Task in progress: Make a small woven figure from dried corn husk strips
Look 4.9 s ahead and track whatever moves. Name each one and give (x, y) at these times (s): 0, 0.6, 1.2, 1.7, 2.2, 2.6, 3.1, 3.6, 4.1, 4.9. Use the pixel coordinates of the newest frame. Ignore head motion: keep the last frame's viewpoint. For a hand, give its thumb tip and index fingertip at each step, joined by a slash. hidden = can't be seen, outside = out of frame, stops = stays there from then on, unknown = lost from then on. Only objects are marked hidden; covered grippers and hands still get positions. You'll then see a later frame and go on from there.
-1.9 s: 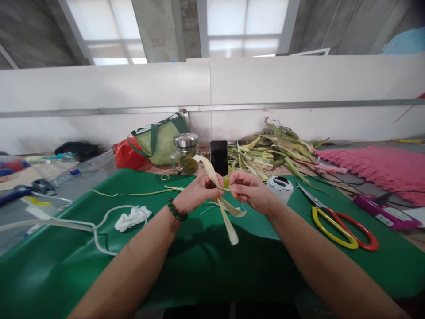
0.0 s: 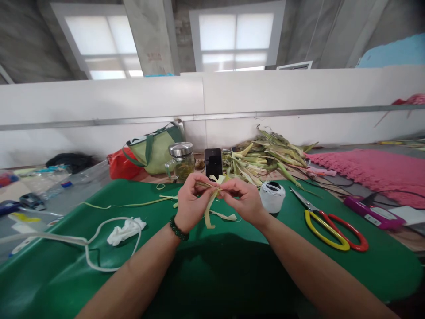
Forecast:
knotted corn husk strips: (216, 190) (221, 183) (218, 185) (217, 187) (211, 184) (211, 184) (211, 184) (220, 190) (227, 191) (222, 191)
left hand: (218, 187)/(209, 184) (203, 176)/(186, 156) (218, 184)/(217, 187) (223, 191)/(223, 187) (208, 190)/(215, 188) (207, 189)/(211, 192) (213, 184)/(211, 186) (218, 190)/(211, 189) (212, 181)/(212, 178) (229, 196)/(225, 198)
right hand: (221, 193)/(219, 191) (223, 184)/(226, 187) (220, 188)/(220, 192) (218, 192)/(219, 195) (221, 191)/(222, 197) (223, 192)/(225, 199) (223, 190)/(225, 196) (222, 182)/(224, 187) (225, 183)/(232, 190) (226, 181)/(229, 186)

